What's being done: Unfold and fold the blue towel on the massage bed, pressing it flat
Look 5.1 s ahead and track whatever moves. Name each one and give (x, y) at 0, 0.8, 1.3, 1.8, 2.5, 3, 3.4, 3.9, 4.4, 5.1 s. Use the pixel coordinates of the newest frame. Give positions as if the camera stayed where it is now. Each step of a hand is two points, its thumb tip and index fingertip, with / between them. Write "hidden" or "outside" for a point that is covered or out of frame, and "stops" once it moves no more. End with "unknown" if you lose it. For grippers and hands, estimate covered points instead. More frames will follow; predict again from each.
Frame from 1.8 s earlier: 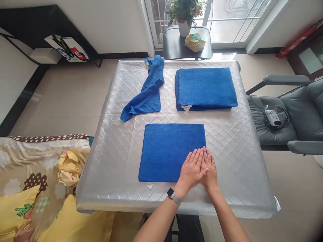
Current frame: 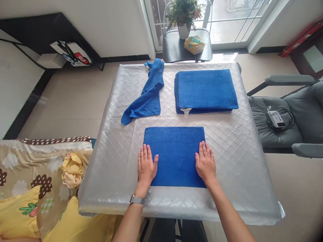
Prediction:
left hand: (159, 155)/(149, 144) (196, 151)/(191, 138) (164, 147)/(156, 137) (155, 147)/(146, 137) (186, 140)/(181, 128) (160, 137)/(151, 127) (171, 138)/(163, 127) (190, 143)/(185, 130) (156, 139)/(148, 128) (190, 140)/(183, 127)
right hand: (197, 154)/(201, 142) (196, 146)/(199, 135) (196, 146)/(200, 134) (196, 137)/(199, 127) (196, 137)/(199, 126) (196, 139)/(200, 128) (196, 142)/(199, 131) (196, 143)/(200, 131) (195, 142)/(199, 130) (196, 138)/(198, 127)

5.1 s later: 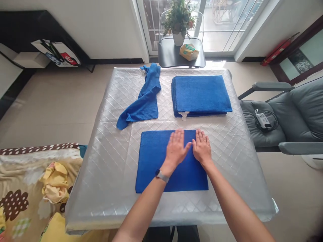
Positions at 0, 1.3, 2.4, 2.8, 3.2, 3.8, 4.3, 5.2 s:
left hand: (189, 143)/(182, 130) (153, 143)/(143, 132) (153, 154)/(145, 142) (176, 163)/(168, 148) (195, 163)/(191, 148) (153, 173)/(143, 162) (194, 175)/(189, 159) (190, 187)/(187, 170)
right hand: (194, 141)/(196, 130) (193, 148)/(196, 137) (194, 151)/(197, 139) (194, 159)/(198, 147) (194, 159)/(196, 147) (195, 166)/(198, 153) (195, 174)/(199, 163) (196, 183)/(200, 171)

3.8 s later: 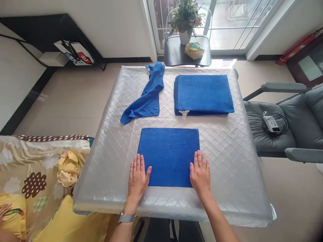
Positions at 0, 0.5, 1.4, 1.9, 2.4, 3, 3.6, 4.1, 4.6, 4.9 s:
left hand: (151, 168)/(142, 156) (190, 173)/(186, 157) (185, 183)/(183, 167) (158, 176)/(152, 163) (147, 178)/(139, 165) (192, 167)/(188, 151) (149, 166)/(140, 155) (189, 162)/(185, 147) (168, 158)/(161, 145) (151, 159)/(143, 147)
right hand: (192, 164)/(195, 152) (192, 172)/(195, 161) (192, 181)/(196, 169) (192, 181)/(196, 169) (191, 172)/(195, 160) (193, 169)/(195, 158) (190, 165)/(194, 153) (191, 158)/(194, 147) stops

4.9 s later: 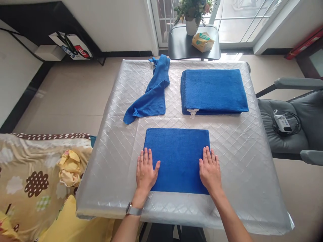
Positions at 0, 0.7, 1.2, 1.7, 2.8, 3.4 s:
left hand: (158, 161)/(150, 149) (202, 157)/(195, 141) (182, 155)/(174, 141) (158, 154)/(149, 142) (192, 142)/(187, 129) (159, 138)/(150, 127)
right hand: (202, 159)/(206, 147) (202, 151)/(206, 139) (202, 150)/(206, 138) (202, 150)/(207, 138) (201, 140)/(204, 128) (201, 142)/(205, 131)

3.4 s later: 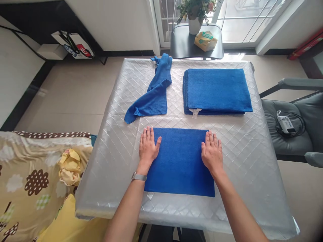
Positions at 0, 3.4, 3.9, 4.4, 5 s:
left hand: (161, 138)/(151, 127) (158, 146)/(151, 134) (158, 146)/(151, 134) unknown

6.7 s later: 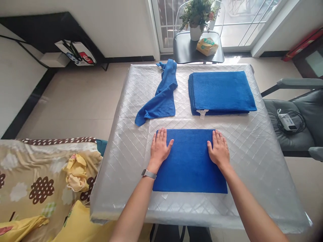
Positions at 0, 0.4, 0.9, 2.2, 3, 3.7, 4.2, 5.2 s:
left hand: (173, 140)/(166, 128) (173, 140)/(166, 128) (173, 140)/(166, 128) (176, 151)/(166, 139) (209, 172)/(203, 155) (168, 171)/(161, 159) (181, 197)/(182, 181) (173, 182)/(165, 169)
right hand: (209, 142)/(214, 131) (209, 142)/(214, 131) (209, 142)/(213, 132) (209, 142)/(213, 132) (211, 163)/(214, 151) (212, 168)/(218, 155) (212, 191)/(220, 179) unknown

